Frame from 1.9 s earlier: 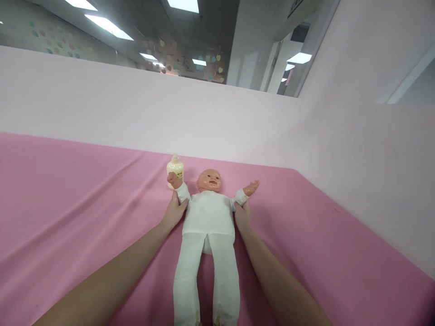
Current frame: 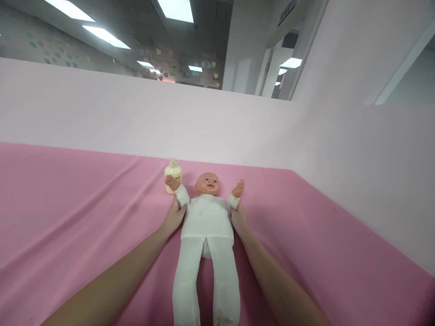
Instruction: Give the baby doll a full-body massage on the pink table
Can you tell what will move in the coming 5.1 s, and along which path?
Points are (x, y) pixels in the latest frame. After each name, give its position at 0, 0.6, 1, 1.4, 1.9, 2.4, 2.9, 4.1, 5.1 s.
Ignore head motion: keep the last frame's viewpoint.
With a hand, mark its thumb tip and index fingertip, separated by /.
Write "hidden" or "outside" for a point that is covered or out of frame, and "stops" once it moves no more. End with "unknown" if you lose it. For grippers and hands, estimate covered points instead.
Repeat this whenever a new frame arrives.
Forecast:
left hand: (186, 204)/(185, 193) (189, 208)/(194, 196) (189, 208)/(192, 197) (183, 200)/(182, 194) (180, 197)/(180, 190) (178, 199)/(181, 193) (180, 199)/(182, 195) (189, 203)/(187, 196) (197, 203)/(203, 195)
right hand: (232, 205)/(229, 200) (228, 208)/(224, 199) (229, 205)/(228, 199) (235, 203)/(246, 188) unknown

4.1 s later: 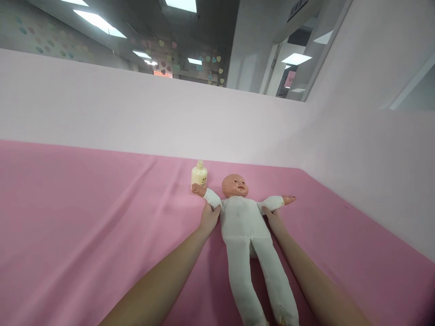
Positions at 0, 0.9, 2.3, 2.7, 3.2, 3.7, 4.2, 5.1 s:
left hand: (220, 204)/(216, 197) (228, 204)/(231, 196) (223, 200)/(221, 193) (222, 198)/(217, 189) (223, 206)/(224, 194) (227, 206)/(224, 205) (222, 199)/(216, 189) (223, 200)/(218, 192)
right hand: (263, 206)/(265, 199) (264, 207)/(258, 196) (261, 204)/(257, 197) (263, 205)/(260, 194) (264, 206)/(260, 192) (262, 206)/(263, 208) (265, 203)/(266, 193) (261, 205)/(258, 195)

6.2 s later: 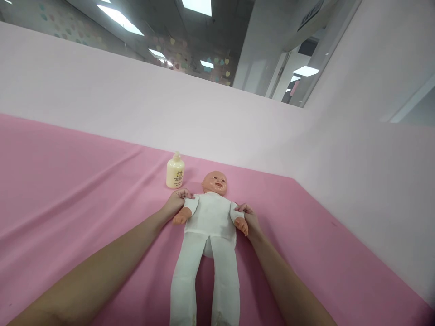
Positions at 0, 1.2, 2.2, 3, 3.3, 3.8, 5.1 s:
left hand: (192, 199)/(189, 198) (192, 197)/(194, 188) (190, 202)/(193, 194) (195, 195)/(194, 190) (195, 195)/(194, 191) (193, 197)/(192, 201) (193, 198)/(194, 192)

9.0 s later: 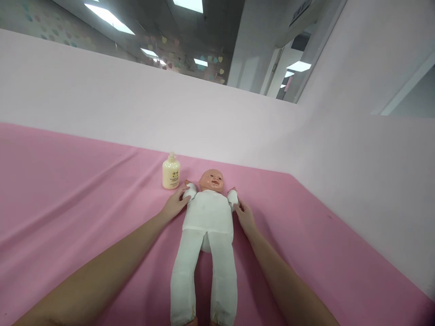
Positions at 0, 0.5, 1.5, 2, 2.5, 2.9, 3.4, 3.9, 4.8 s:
left hand: (190, 195)/(190, 188) (190, 200)/(186, 194) (190, 194)/(189, 188) (190, 194)/(190, 188) (189, 195)/(191, 189) (191, 197)/(188, 183) (190, 199)/(189, 196) (188, 201)/(190, 197) (191, 197)/(187, 191)

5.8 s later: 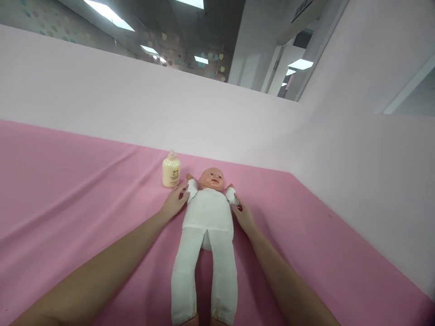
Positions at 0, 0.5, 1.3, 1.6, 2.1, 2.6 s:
right hand: (232, 203)/(232, 193) (233, 203)/(236, 191) (235, 204)/(236, 206) (237, 201)/(235, 195) (238, 201)/(240, 192) (236, 203)/(234, 193)

